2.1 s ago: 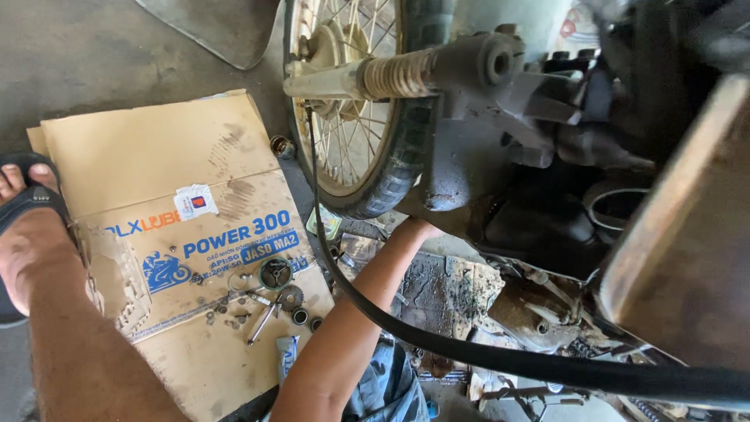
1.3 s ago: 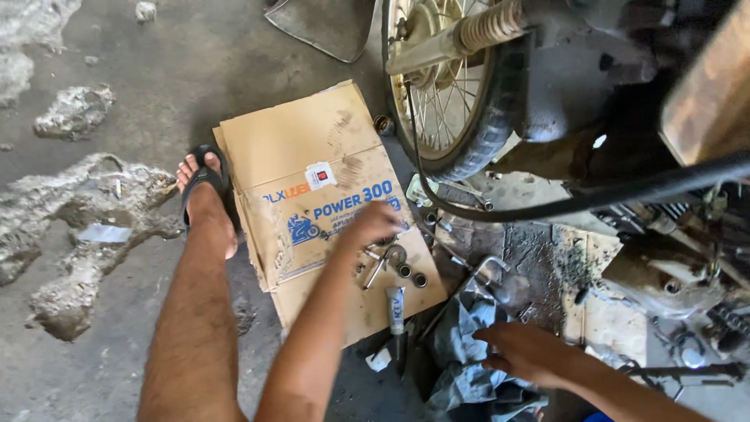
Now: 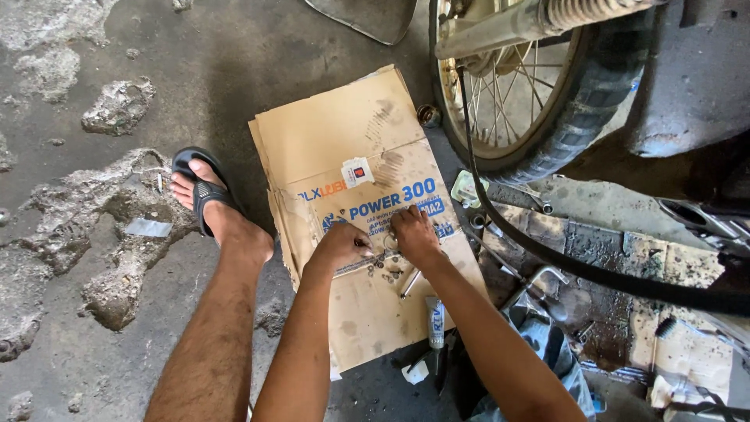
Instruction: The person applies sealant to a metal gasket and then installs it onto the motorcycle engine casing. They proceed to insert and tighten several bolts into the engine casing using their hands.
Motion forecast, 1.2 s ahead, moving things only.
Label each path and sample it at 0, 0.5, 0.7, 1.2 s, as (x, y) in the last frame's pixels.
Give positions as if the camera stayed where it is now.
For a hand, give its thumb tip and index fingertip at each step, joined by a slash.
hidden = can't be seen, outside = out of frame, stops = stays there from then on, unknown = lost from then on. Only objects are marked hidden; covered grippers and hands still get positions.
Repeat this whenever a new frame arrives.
silver and blue sealant tube: (436, 324) (436, 324) (436, 321) (551, 293)
left hand: (369, 252)/(369, 245) (382, 255)/(378, 250) (404, 255)/(395, 250) (553, 280)/(552, 258)
right hand: (397, 229)/(395, 224) (427, 277)/(445, 275) (427, 327)/(442, 322) (538, 288)/(556, 264)

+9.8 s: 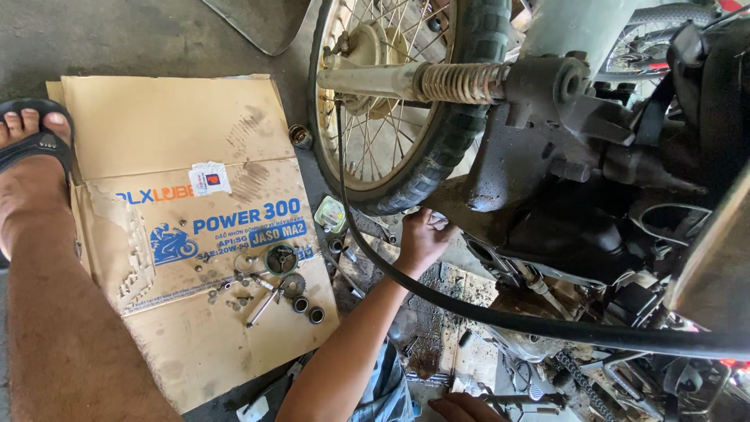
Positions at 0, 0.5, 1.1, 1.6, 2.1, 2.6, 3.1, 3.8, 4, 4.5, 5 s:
silver and blue sealant tube: (436, 219) (438, 222) (433, 218) (435, 217) (438, 218) (438, 221) (438, 218) (438, 221) (439, 220) (439, 222) (428, 234)
left hand: (460, 224)/(446, 211) (461, 226)/(449, 207) (456, 222)/(446, 214) (456, 222)/(446, 216) (459, 224)/(451, 214) (456, 224)/(448, 215) (457, 223)/(450, 213) (456, 225)/(450, 214) (456, 225)/(450, 215) (457, 227)/(450, 216) (442, 249)/(433, 220)

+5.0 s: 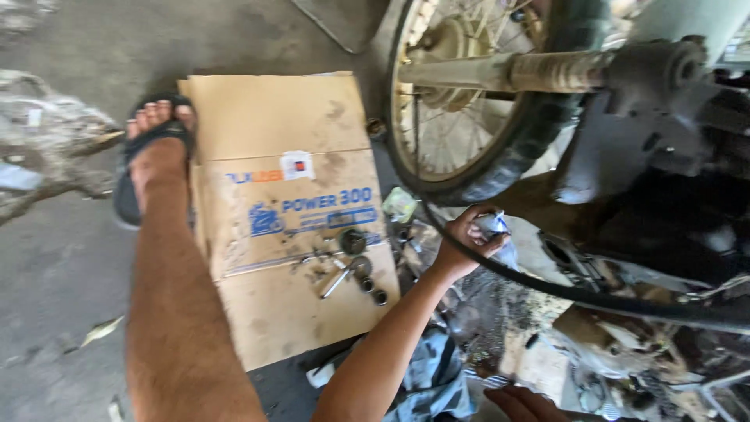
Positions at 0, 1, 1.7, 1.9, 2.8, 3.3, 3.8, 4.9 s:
silver and blue sealant tube: (491, 225) (354, 312) (361, 310) stops
left hand: (506, 240)/(498, 211) (298, 235)/(303, 228) (331, 249)/(330, 243) (332, 247)/(329, 240) (480, 257)/(477, 253) (554, 199)/(550, 190) (549, 189)/(567, 189) (548, 240)/(536, 246)
right hand: (496, 421)/(477, 393) (362, 279)/(364, 270) (356, 264)/(357, 256) (359, 263)/(361, 256) (493, 375)/(494, 343) (533, 394)/(535, 356) (536, 387)/(537, 357) (564, 395)/(554, 363)

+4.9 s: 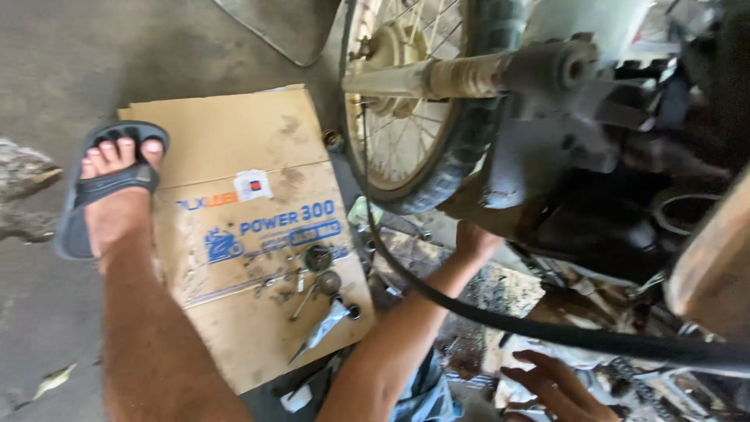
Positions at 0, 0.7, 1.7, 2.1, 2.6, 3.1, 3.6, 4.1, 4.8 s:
left hand: (507, 233)/(497, 240) (287, 278)/(286, 271) (500, 240)/(500, 238) (533, 194)/(529, 179) (521, 194)/(518, 183) (485, 254)/(482, 243) (257, 250)/(256, 242) (257, 245)/(253, 235) (394, 248)/(394, 238)
right hand: (528, 393)/(517, 360) (470, 400)/(462, 354) (514, 399)/(507, 358) (516, 378)/(513, 339) (510, 373)/(508, 335) (500, 378)/(495, 333) (373, 325)/(370, 316) (311, 257)/(304, 248) (386, 278)/(388, 262)

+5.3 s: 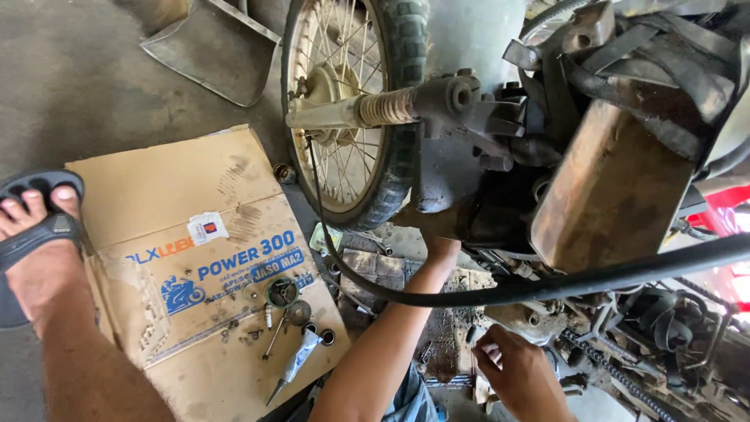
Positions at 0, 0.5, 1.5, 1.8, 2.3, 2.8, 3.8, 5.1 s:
left hand: (457, 207)/(454, 199) (439, 187)/(463, 174) (459, 190)/(467, 187) (459, 192)/(466, 187) (461, 193)/(468, 189) (464, 191)/(471, 187) (464, 193)/(473, 188) (435, 236)/(432, 241)
right hand: (474, 355)/(479, 348) (486, 327)/(487, 313) (495, 314)/(494, 295) (497, 312)/(498, 293) (500, 311)/(503, 303) (492, 304)/(494, 288) (493, 297)/(490, 288) (479, 292)/(475, 283)

